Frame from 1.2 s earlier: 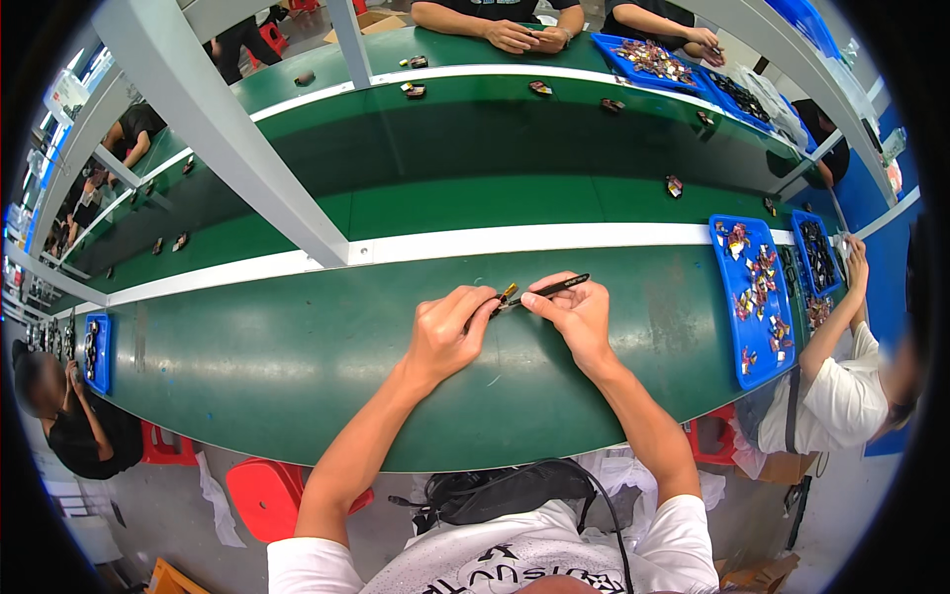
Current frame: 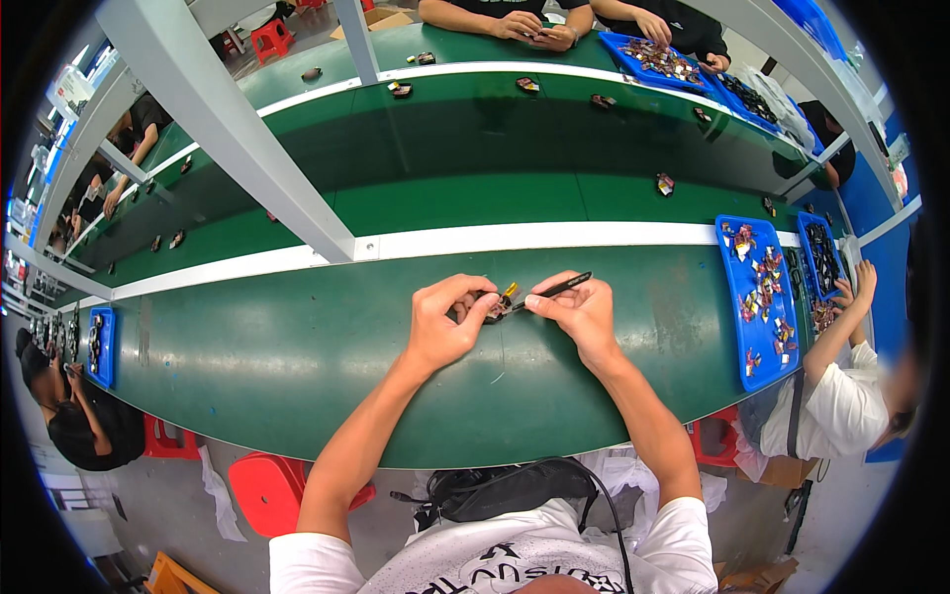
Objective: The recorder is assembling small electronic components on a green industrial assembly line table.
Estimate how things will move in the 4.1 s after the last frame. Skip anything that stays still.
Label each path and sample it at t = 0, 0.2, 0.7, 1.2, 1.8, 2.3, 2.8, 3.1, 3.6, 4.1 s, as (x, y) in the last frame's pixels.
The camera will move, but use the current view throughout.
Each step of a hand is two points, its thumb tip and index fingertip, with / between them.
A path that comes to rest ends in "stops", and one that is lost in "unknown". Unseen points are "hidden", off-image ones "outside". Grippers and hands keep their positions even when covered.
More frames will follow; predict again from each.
small black electronic assembly with red circuit board and yellow battery: (494, 306) (495, 306) (497, 305) (503, 299) (512, 297) (509, 299) (512, 296) (511, 296) stops
black tweezers: (554, 290) (552, 290) (557, 290) (561, 290) (560, 292) (563, 294) (565, 293) (565, 293) (565, 308) (562, 306)
left hand: (488, 294)/(489, 289) (488, 296)/(489, 291) (494, 295)/(494, 287) (495, 292)/(498, 279) (497, 297)/(508, 276) (495, 294)/(504, 279) (495, 299)/(509, 273) (493, 296)/(507, 274) stops

